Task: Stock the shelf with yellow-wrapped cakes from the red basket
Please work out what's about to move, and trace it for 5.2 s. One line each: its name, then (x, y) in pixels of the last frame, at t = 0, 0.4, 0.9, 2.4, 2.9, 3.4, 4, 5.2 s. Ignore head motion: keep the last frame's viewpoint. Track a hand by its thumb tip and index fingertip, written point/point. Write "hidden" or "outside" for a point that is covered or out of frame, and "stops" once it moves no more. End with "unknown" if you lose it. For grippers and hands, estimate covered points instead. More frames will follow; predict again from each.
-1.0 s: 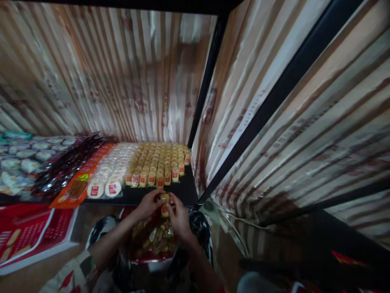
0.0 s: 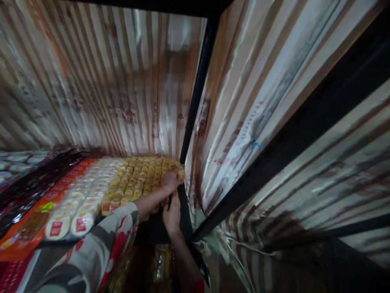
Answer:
yellow-wrapped cake: (181, 173) (182, 174) hidden (179, 181) (179, 181) (179, 181) (179, 181) hidden
yellow-wrapped cake: hidden hidden hidden hidden hidden (131, 276) (148, 220) (180, 184)
left hand: (179, 176)/(182, 170) (181, 178)/(183, 176) (180, 177)/(182, 175) (120, 287)/(122, 276) (119, 292)/(125, 284) (120, 284)/(125, 272) (142, 232)/(145, 221) (180, 181)/(181, 178)

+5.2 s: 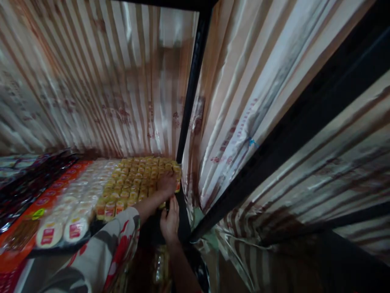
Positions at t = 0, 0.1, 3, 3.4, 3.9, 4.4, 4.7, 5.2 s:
yellow-wrapped cake: hidden hidden hidden hidden hidden hidden (132, 271) (132, 280)
left hand: (176, 181)/(178, 178) (176, 181)/(177, 180) (130, 270)/(134, 262) (131, 262)/(131, 260) (131, 278)/(138, 260) (119, 281)/(128, 263) (114, 275)/(121, 260) (124, 281)/(127, 276)

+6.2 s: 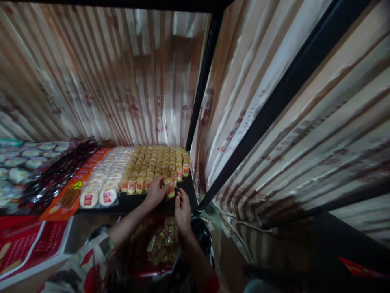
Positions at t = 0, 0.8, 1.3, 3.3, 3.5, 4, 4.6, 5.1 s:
yellow-wrapped cake: (170, 188) (189, 173) (189, 171) (186, 173) stops
yellow-wrapped cake: hidden hidden hidden hidden hidden (153, 228) (160, 220) (179, 185)
left hand: (168, 185)/(167, 178) (187, 172)/(189, 167) (187, 174)/(190, 170) unknown
right hand: (178, 197)/(179, 189) (185, 189)/(188, 177) (181, 186)/(187, 176) (157, 245)/(152, 245) (156, 243)/(151, 237) (159, 235)/(155, 230) (163, 226)/(160, 222) (183, 204)/(183, 194)

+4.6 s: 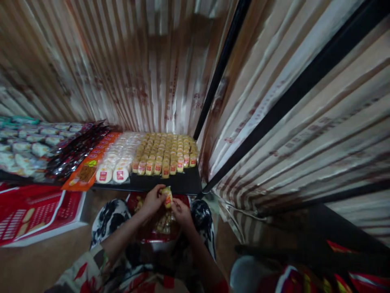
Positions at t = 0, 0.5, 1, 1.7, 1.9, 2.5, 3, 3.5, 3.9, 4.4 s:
yellow-wrapped cake: (168, 198) (186, 170) (197, 163) (196, 165) (196, 164) (193, 163) stops
left hand: (165, 195)/(166, 188) (185, 167)/(187, 162) (196, 163)/(200, 160) (195, 161)/(199, 157) (194, 157)/(198, 155) (198, 151)/(196, 155) (194, 152)/(198, 152) (184, 157)/(187, 155) (178, 199)/(187, 194) (144, 228)/(154, 219)
right hand: (172, 203)/(168, 200) (191, 185)/(191, 178) (193, 173)/(196, 166) (192, 173)/(192, 167) stops

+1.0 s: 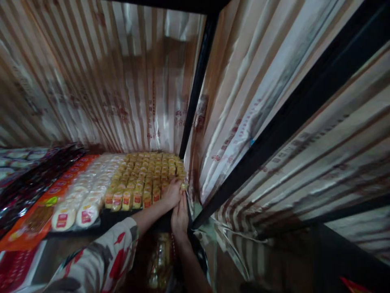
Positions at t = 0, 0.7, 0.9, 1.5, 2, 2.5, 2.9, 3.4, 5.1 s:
left hand: (180, 188)/(185, 184) (179, 186)/(184, 180) (178, 181)/(183, 178) (182, 173)/(181, 178) (178, 174)/(184, 173) (166, 184)/(171, 179) (159, 244)/(171, 235) outside/(127, 281) unknown
right hand: (178, 203)/(181, 192) (176, 201)/(177, 193) (176, 201)/(177, 193) (174, 200)/(176, 191) (172, 201)/(175, 190) (172, 202)/(176, 190) (173, 203)/(178, 189) (174, 202)/(177, 190) (142, 258)/(141, 252)

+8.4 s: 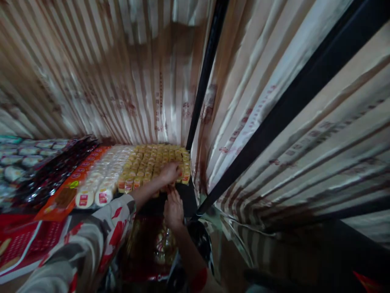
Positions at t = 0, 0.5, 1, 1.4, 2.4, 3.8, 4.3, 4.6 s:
left hand: (180, 170)/(183, 163) (179, 173)/(183, 169) (178, 173)/(181, 168) (177, 183)/(180, 178) (164, 211)/(172, 206) unknown
right hand: (170, 202)/(167, 187) (178, 197)/(176, 188) (181, 189)/(186, 178) (180, 189)/(186, 179) (182, 193)/(183, 181) unknown

